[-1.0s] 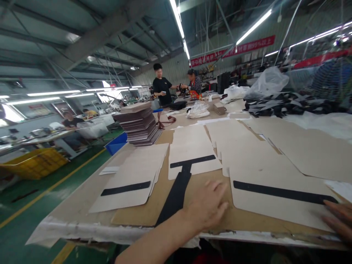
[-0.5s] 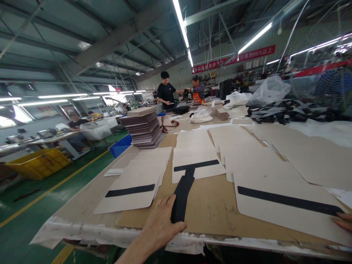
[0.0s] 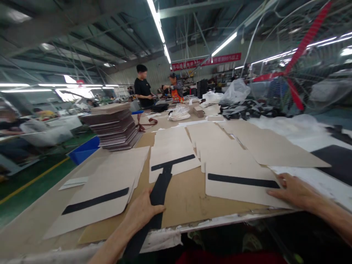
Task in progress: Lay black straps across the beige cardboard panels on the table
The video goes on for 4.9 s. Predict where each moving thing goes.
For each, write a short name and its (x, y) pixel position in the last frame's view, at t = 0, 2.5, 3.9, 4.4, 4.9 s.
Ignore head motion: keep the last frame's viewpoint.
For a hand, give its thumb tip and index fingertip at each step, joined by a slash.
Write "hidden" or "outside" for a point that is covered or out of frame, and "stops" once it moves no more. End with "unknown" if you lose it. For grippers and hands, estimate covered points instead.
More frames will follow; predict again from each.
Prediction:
bunch of black straps: (154, 205) (143, 183) (196, 172) (205, 173) (180, 195)
beige cardboard panel with black strap: (242, 183) (169, 171) stops
beige cardboard panel: hidden (231, 160) (230, 163) (233, 172) (239, 193)
left hand: (162, 206)/(156, 193) (163, 191)/(163, 189) (202, 167)/(202, 164) (207, 185)/(208, 179) (193, 206)/(199, 193)
right hand: (272, 188)/(277, 182) (254, 166)/(258, 165) (261, 162)/(261, 167) unknown

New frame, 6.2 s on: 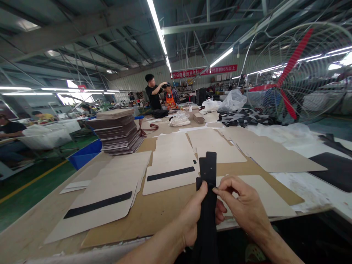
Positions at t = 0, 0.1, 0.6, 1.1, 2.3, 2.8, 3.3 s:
bunch of black straps: (207, 213) (203, 209) (167, 189) (198, 191) (198, 181) stops
black strap: hidden (211, 220) (260, 238) (230, 232) (234, 186) stops
left hand: (202, 179)/(221, 202) (197, 177)/(214, 190) (183, 183)/(180, 182) (215, 203)/(210, 194) (213, 182)/(203, 184) stops
right hand: (215, 189)/(223, 200) (215, 200)/(224, 213) (257, 196)/(261, 191) (219, 202)/(217, 200) (266, 188)/(271, 188) stops

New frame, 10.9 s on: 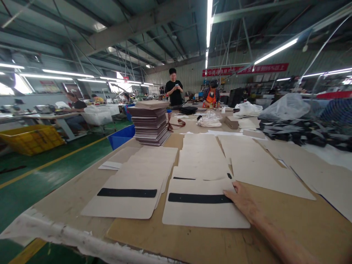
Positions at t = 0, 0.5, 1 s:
right hand: (226, 190)/(227, 188) (240, 185)/(242, 181) (289, 186)/(300, 185)

